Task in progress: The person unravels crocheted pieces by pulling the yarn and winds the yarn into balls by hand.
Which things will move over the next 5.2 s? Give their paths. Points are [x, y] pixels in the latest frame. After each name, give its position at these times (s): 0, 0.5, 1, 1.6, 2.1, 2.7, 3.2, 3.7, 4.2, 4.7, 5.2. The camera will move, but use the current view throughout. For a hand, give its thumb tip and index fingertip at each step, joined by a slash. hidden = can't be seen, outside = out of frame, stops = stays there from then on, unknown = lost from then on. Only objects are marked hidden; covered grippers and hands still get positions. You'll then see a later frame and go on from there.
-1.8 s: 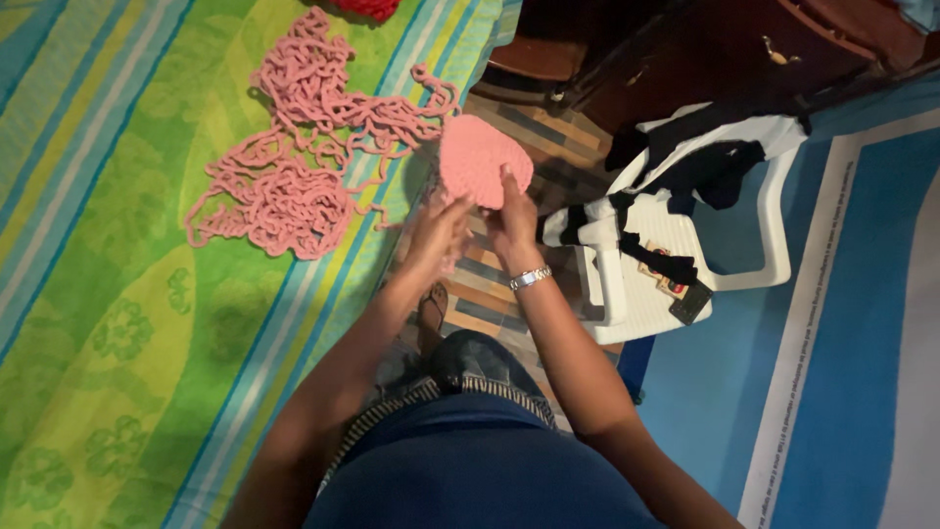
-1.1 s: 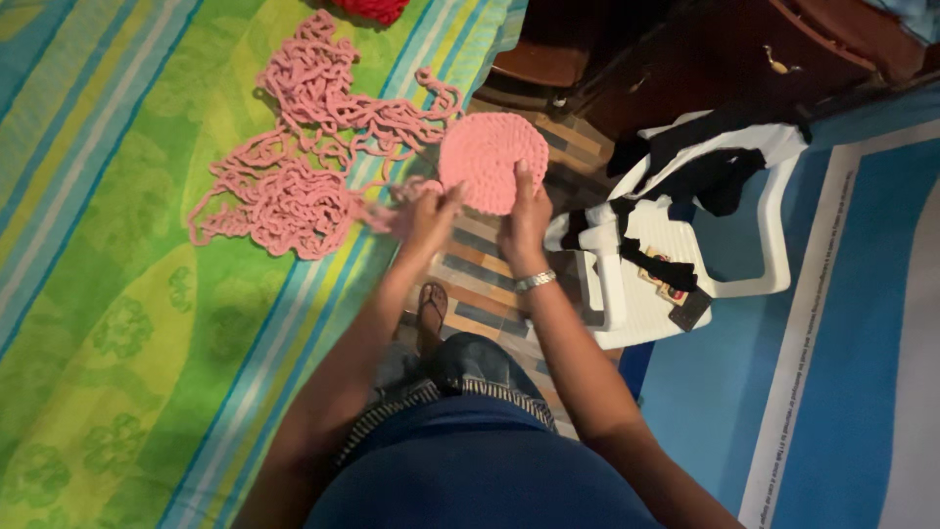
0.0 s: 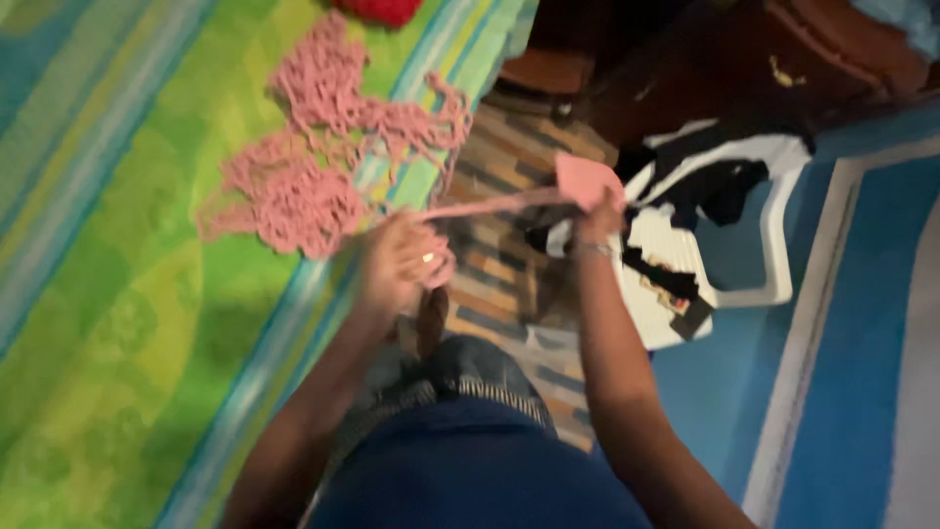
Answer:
pink crocheted circle: [587, 181] [498, 155] [565, 169] [507, 168] [608, 192] [506, 165] [518, 160] [540, 162] [566, 182] [479, 163] [583, 162]
loose pink yarn: [314, 159] [303, 153] [307, 143] [301, 155] [297, 146] [311, 152] [303, 151] [300, 152] [304, 159] [306, 156] [309, 149]
left hand: [382, 202]/[391, 233] [456, 184]/[449, 189] [403, 199]/[410, 193] [474, 191]/[467, 197] [167, 153]/[189, 175] [439, 171]/[435, 181] [427, 194]/[424, 215] [377, 172]/[386, 167] [317, 177]/[320, 209] [460, 192]/[462, 212] [237, 183]/[243, 185]
right hand: [599, 177]/[598, 171] [515, 162]/[513, 152] [589, 176]/[585, 172] [540, 163]/[531, 173] [636, 186]/[630, 183] [534, 168]/[513, 158] [534, 176]/[525, 179] [565, 170]/[562, 173] [582, 180]/[574, 176] [502, 170]/[497, 166] [603, 171]/[597, 169]

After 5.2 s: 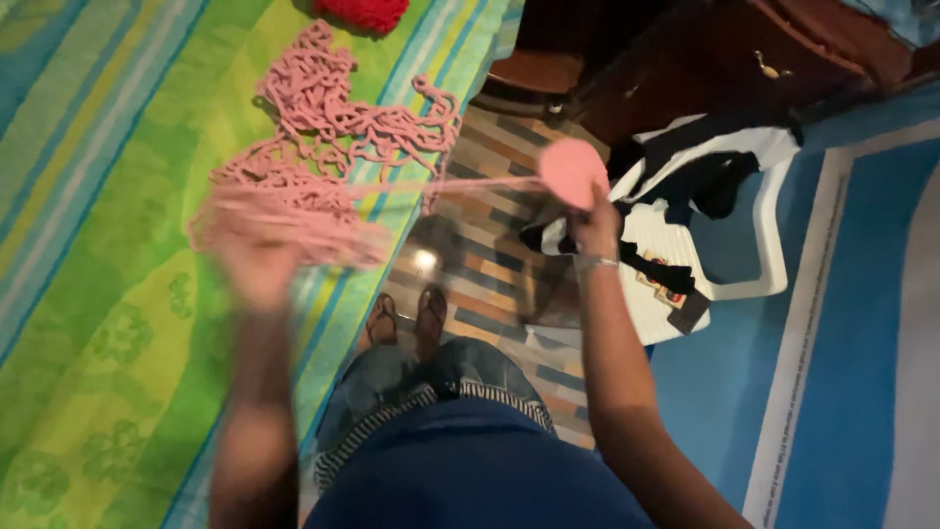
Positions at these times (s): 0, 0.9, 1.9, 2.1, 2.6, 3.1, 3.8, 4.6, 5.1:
pink crocheted circle: [573, 172] [587, 164] [591, 183] [565, 190] [474, 181] [482, 185] [608, 170] [555, 159] [454, 169]
loose pink yarn: [300, 169] [291, 164] [297, 172] [292, 177] [296, 171] [293, 177] [314, 163] [287, 205] [289, 210]
left hand: [230, 205]/[236, 206] [275, 191]/[276, 204] [299, 196]/[308, 221] [266, 181]/[285, 216] [432, 211]/[438, 235] [363, 202]/[374, 213] [242, 165]/[252, 205] [345, 212]/[351, 225] [429, 181]/[435, 213]
right hand: [593, 180]/[587, 178] [604, 178]/[596, 173] [595, 192]/[591, 187] [584, 195]/[576, 205] [501, 195]/[502, 204] [516, 190]/[507, 190] [624, 172]/[618, 173] [579, 152]/[562, 154] [480, 166]/[471, 165]

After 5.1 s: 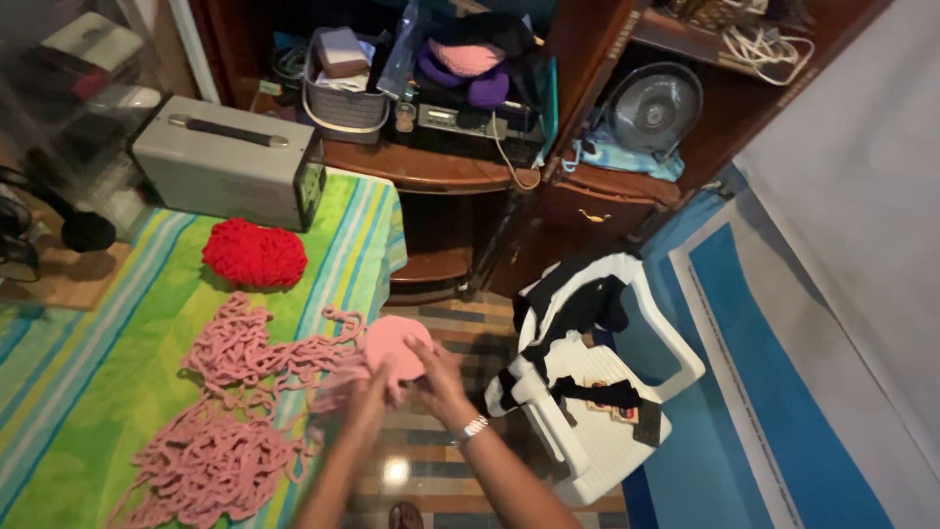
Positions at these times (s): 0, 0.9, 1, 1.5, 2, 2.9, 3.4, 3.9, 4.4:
pink crocheted circle: [398, 347] [562, 338] [559, 334] [446, 328] [493, 329] [467, 340] [452, 349] [463, 349] [458, 357]
loose pink yarn: [239, 411] [259, 373] [261, 368] [268, 355] [262, 353] [262, 359] [260, 363] [268, 359] [269, 362]
left hand: [376, 361]/[384, 389] [163, 371]/[185, 401] [177, 353]/[194, 375] [317, 349]/[291, 352] [316, 374]/[311, 397] [359, 372]/[354, 409] [360, 366]/[365, 354] [399, 385]/[402, 394] [329, 348]/[337, 362]
right hand: [420, 340]/[413, 341] [574, 330]/[569, 324] [571, 333]/[563, 328] [460, 327]/[449, 320] [504, 328]/[499, 330] [480, 338]/[475, 342] [468, 345]/[463, 347] [479, 337]/[471, 336] [473, 358]/[469, 361]

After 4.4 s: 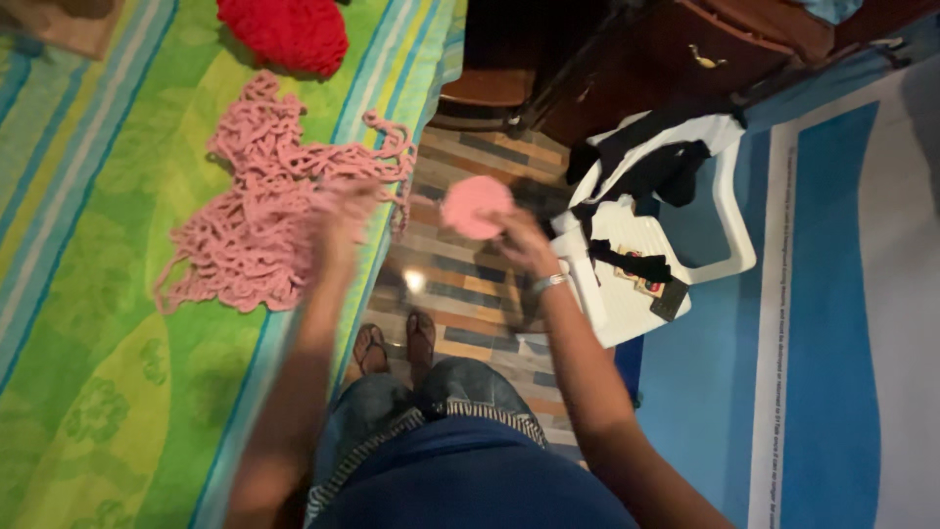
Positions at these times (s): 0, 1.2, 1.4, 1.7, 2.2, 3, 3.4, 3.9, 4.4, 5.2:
pink crocheted circle: [477, 206] [456, 197] [442, 210] [533, 196] [439, 197] [480, 190] [445, 194] [513, 186] [464, 183] [445, 192]
left hand: [334, 189]/[344, 205] [439, 212]/[445, 216] [423, 203]/[423, 217] [236, 205]/[271, 220] [409, 213]/[418, 241] [335, 215]/[346, 201] [414, 216]/[417, 229] [252, 191]/[276, 188] [393, 208]/[418, 228] [434, 209]/[435, 218]
right hand: [494, 208]/[489, 210] [468, 193]/[459, 186] [445, 207]/[439, 202] [530, 197]/[528, 191] [441, 211]/[440, 202] [485, 205]/[480, 204] [461, 202]/[460, 210] [519, 193]/[511, 194] [483, 194]/[481, 196] [450, 197]/[449, 206]

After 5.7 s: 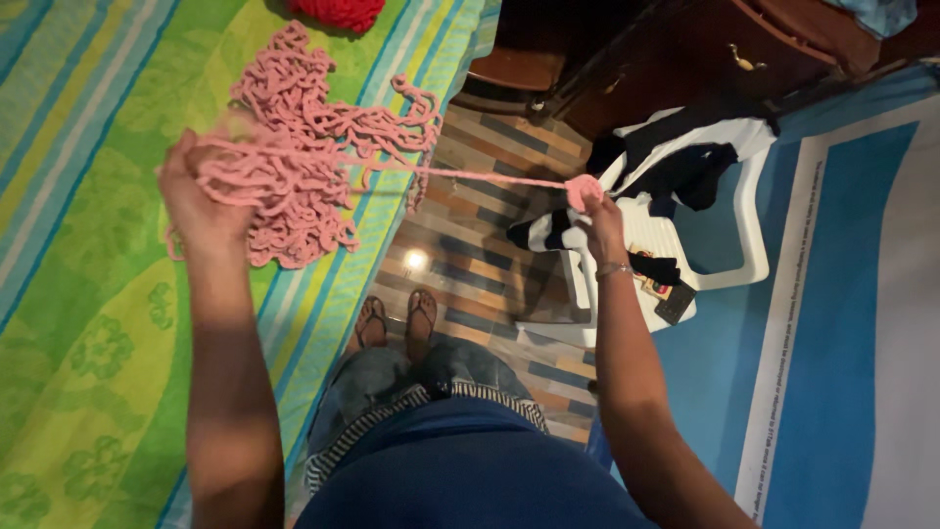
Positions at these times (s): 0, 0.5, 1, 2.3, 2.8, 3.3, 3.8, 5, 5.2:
pink crocheted circle: [583, 193] [478, 182] [558, 203] [500, 187] [471, 177] [578, 196] [486, 188] [540, 165] [505, 162]
loose pink yarn: [288, 157] [296, 165] [292, 163] [296, 158] [302, 162] [310, 147] [312, 177] [310, 166] [317, 165]
left hand: [200, 140]/[220, 138] [453, 196]/[459, 208] [182, 136]/[203, 140] [366, 191]/[341, 185] [449, 184]/[439, 201] [165, 89]/[164, 122] [478, 195]/[467, 205] [404, 162]/[398, 142] [496, 179]/[491, 170]
right hand: [584, 190]/[577, 185] [482, 187]/[482, 193] [557, 206]/[551, 199] [507, 196]/[497, 191] [476, 182]/[472, 192] [582, 193]/[575, 193] [492, 204]/[486, 209] [563, 176]/[554, 168] [529, 162]/[521, 170]

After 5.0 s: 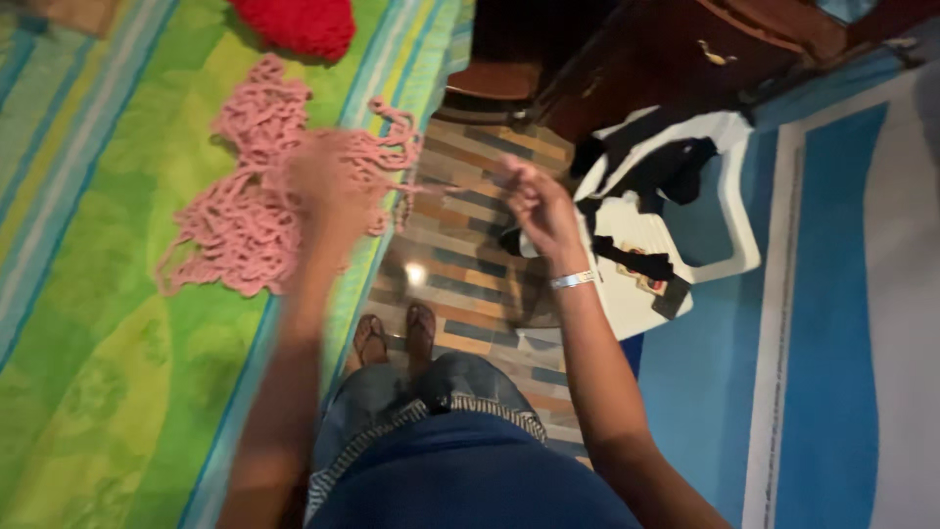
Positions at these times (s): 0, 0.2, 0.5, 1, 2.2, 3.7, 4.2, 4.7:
pink crocheted circle: [511, 165] [475, 165] [484, 156] hidden hidden hidden hidden hidden
left hand: [374, 173]/[367, 153] [468, 182]/[462, 173] [425, 183]/[423, 207] [279, 174]/[280, 192] [425, 206]/[432, 199] [441, 215]/[443, 230] [432, 195]/[436, 213] [439, 202]/[440, 216]
right hand: [535, 173]/[525, 166] [499, 162]/[492, 172] [513, 164]/[512, 159] [596, 149]/[601, 142] [461, 172]/[437, 165] [469, 187]/[433, 191] [484, 202]/[423, 209] [507, 220]/[418, 225]

